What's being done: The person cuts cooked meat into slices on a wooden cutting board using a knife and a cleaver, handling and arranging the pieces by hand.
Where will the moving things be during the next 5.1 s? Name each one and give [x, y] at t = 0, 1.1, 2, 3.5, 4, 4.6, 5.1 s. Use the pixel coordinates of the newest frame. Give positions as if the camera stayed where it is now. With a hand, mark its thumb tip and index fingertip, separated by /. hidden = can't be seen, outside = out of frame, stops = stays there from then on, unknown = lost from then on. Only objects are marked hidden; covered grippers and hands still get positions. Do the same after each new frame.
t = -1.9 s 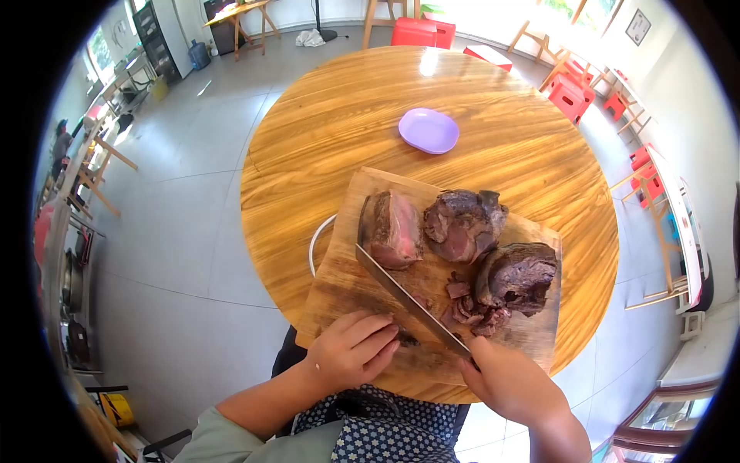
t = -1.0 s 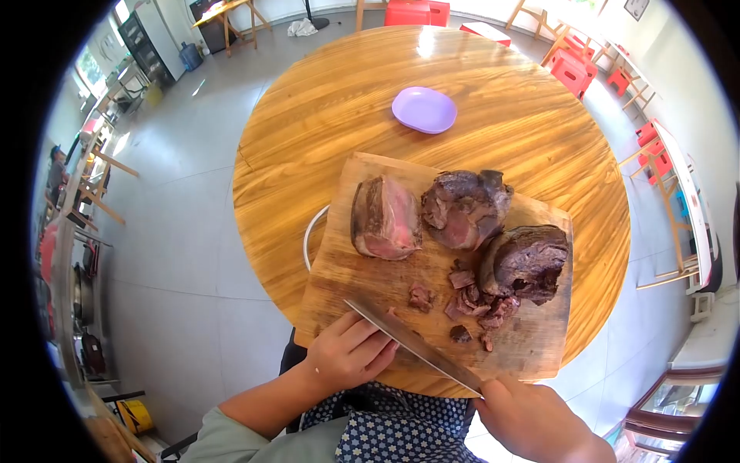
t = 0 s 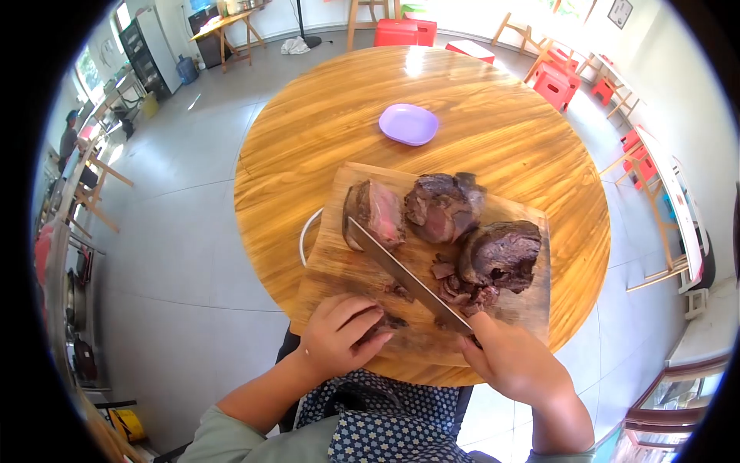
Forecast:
steel cleaver with dark handle: [413, 281] [432, 319] [416, 342] [395, 331] [413, 344] [342, 300] [419, 290]
small cut of cooked meat: [379, 326] [372, 317] [370, 317] [370, 324] [365, 328] [358, 333] [369, 323]
left hand: [383, 332]/[380, 314] [369, 336]/[369, 327] [370, 338]/[381, 317] [371, 331]/[372, 315] [371, 329]/[372, 313] [367, 329]/[369, 313] [373, 331]/[367, 318]
right hand: [458, 346]/[479, 337] [473, 388]/[490, 380] [468, 408]/[470, 388] [445, 392]/[461, 385] [477, 404]/[473, 381] [406, 348]/[413, 341] [462, 361]/[477, 354]

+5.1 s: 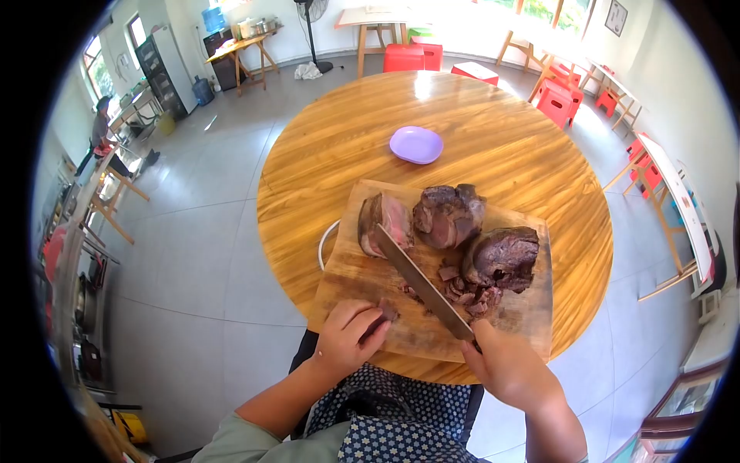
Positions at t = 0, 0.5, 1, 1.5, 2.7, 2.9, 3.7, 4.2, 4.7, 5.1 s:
steel cleaver with dark handle: [424, 285] [396, 319] [398, 325] [411, 336] [395, 312] [389, 314] [371, 296] [415, 279] [398, 299] [396, 313]
small cut of cooked meat: [380, 318] [377, 323] [372, 328] [377, 317] [372, 321] [370, 325] [365, 321] [369, 326] [382, 314] [381, 317]
right hand: [465, 349]/[479, 343] [443, 374]/[456, 368] [452, 377]/[456, 369] [472, 389]/[473, 371] [442, 365]/[456, 360] [439, 369]/[452, 363] [429, 338]/[437, 332] [458, 328]/[473, 320] [444, 359]/[461, 351] [439, 369]/[454, 363]

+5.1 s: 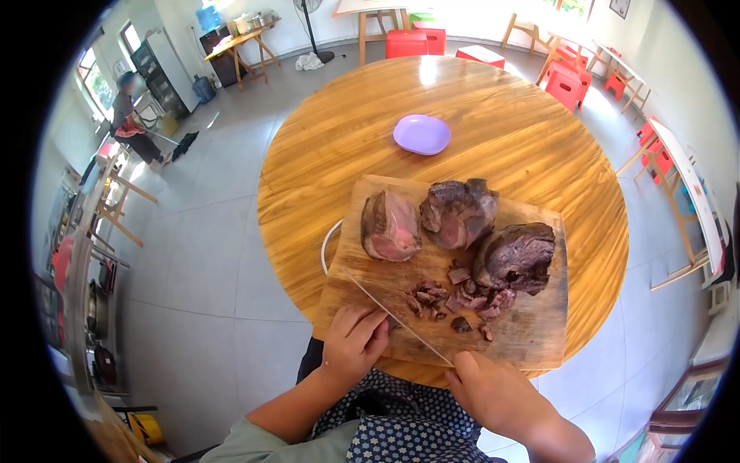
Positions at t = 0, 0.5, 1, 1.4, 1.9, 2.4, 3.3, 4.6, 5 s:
steel cleaver with dark handle: [402, 323] [418, 333] [376, 292] [400, 285] [396, 310] [405, 322] [374, 281] [412, 320] [344, 299]
small cut of cooked meat: [387, 325] [390, 323] [380, 320] [383, 327] [383, 326] [385, 323] [383, 328] [380, 326] [353, 317]
left hand: [382, 327]/[384, 313] [382, 326]/[385, 311] [376, 319]/[376, 308] [378, 325]/[379, 314] [380, 325]/[379, 316] [379, 326]/[378, 313] [375, 329]/[378, 318] [374, 328]/[373, 314] [344, 317]/[344, 303]
right hand: [447, 381]/[463, 375] [469, 392]/[480, 379] [422, 341]/[441, 334] [445, 338]/[462, 328] [446, 369]/[464, 361] [456, 379]/[473, 371] [424, 325]/[441, 318] [463, 375]/[482, 368] [398, 344]/[415, 336]

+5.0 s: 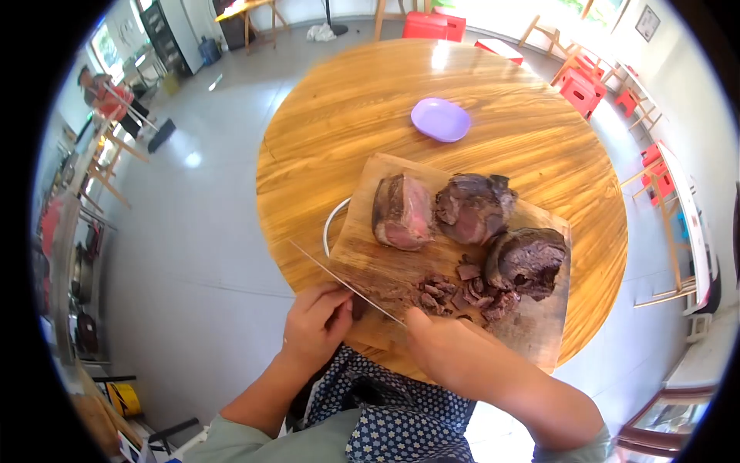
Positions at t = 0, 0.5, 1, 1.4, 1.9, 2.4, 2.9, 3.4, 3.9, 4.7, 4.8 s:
steel cleaver with dark handle: [351, 288] [418, 325] [359, 271] [407, 278] [390, 309] [400, 335] [353, 279] [413, 278] [384, 317] [392, 333] [394, 334]
small cut of cooked meat: [356, 307] [388, 319] [384, 320] stops
left hand: [346, 305]/[348, 291] [379, 318]/[380, 307] [375, 319]/[376, 309] [377, 320]/[373, 315] [375, 319]/[374, 308] [374, 321]/[377, 308] [375, 322]/[377, 309] [376, 323]/[373, 315] [374, 322]/[372, 315] [370, 321]/[372, 308] [368, 323]/[372, 307]
right hand: [407, 342]/[425, 334] [466, 385]/[481, 379] [405, 325]/[424, 317] [452, 356]/[474, 350] [433, 376]/[453, 369] [457, 398]/[465, 389] [402, 339]/[421, 331] [454, 351]/[473, 343] [430, 379]/[450, 371] [451, 394]/[461, 384] [450, 399]/[460, 391]

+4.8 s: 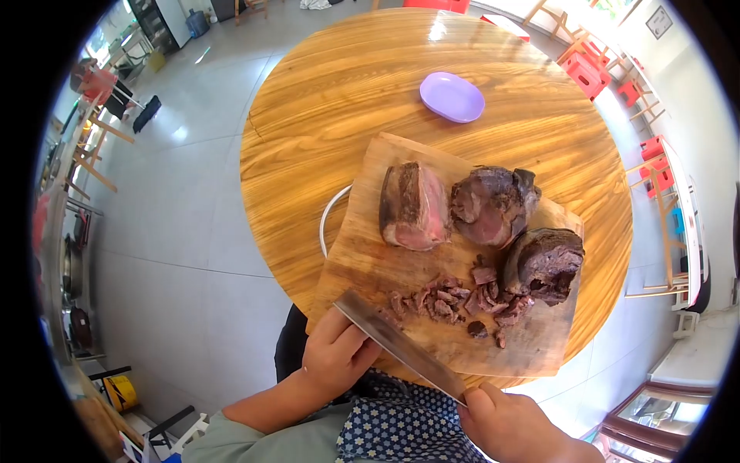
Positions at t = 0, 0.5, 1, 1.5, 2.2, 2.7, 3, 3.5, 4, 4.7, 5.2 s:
steel cleaver with dark handle: [402, 346] [432, 330] [412, 354] [370, 311] [406, 319] [403, 354] [397, 342] [372, 256] [386, 338] [405, 326] [384, 270]
left hand: [374, 335]/[380, 320] [378, 332]/[379, 325] [376, 334]/[382, 322] [378, 334]/[376, 323] [376, 334]/[373, 329] [375, 335]/[379, 324] [373, 335]/[373, 322] [375, 333]/[372, 328] [370, 338]/[368, 333] [370, 329]/[369, 323] [370, 340]/[368, 336]
right hand: [462, 415]/[473, 406] [483, 405]/[492, 387] [471, 420]/[479, 409] [434, 372]/[449, 364] [457, 395]/[477, 386] [463, 420]/[471, 409] [460, 406]/[466, 392] [427, 333]/[446, 321] [438, 405]/[456, 395] [456, 399]/[472, 389] [437, 349]/[456, 337]

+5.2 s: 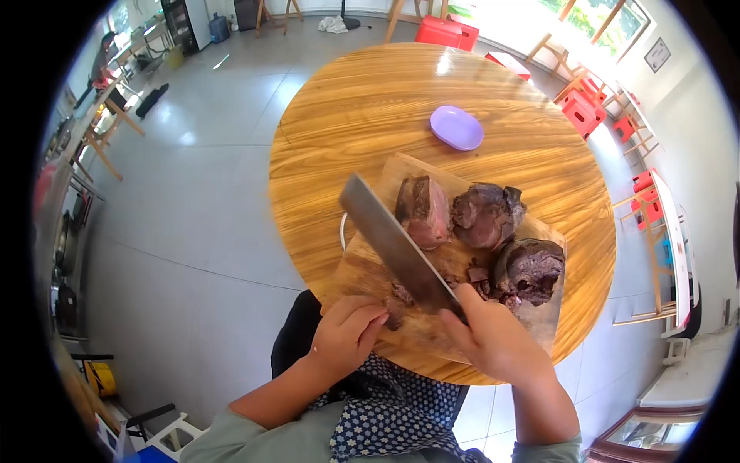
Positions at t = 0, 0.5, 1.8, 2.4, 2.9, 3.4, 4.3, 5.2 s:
steel cleaver with dark handle: [402, 250] [403, 317] [382, 290] [542, 270] [583, 303] [580, 300] stops
small cut of cooked meat: [392, 318] [390, 313] [399, 307] [401, 321] [432, 288] [465, 273] [431, 298] [453, 279]
left hand: [381, 319]/[381, 314] [385, 312]/[384, 306] [388, 307]/[388, 299] [400, 326]/[396, 316] [435, 297]/[443, 271] [464, 282]/[474, 260] [427, 298]/[433, 283] [484, 337]/[491, 326]
right hand: [443, 317]/[458, 309] [447, 379]/[462, 373] [435, 345]/[449, 336] [535, 339]/[532, 331] [563, 339]/[561, 336] [561, 336]/[558, 333] [560, 336]/[556, 337] [559, 333]/[556, 330]

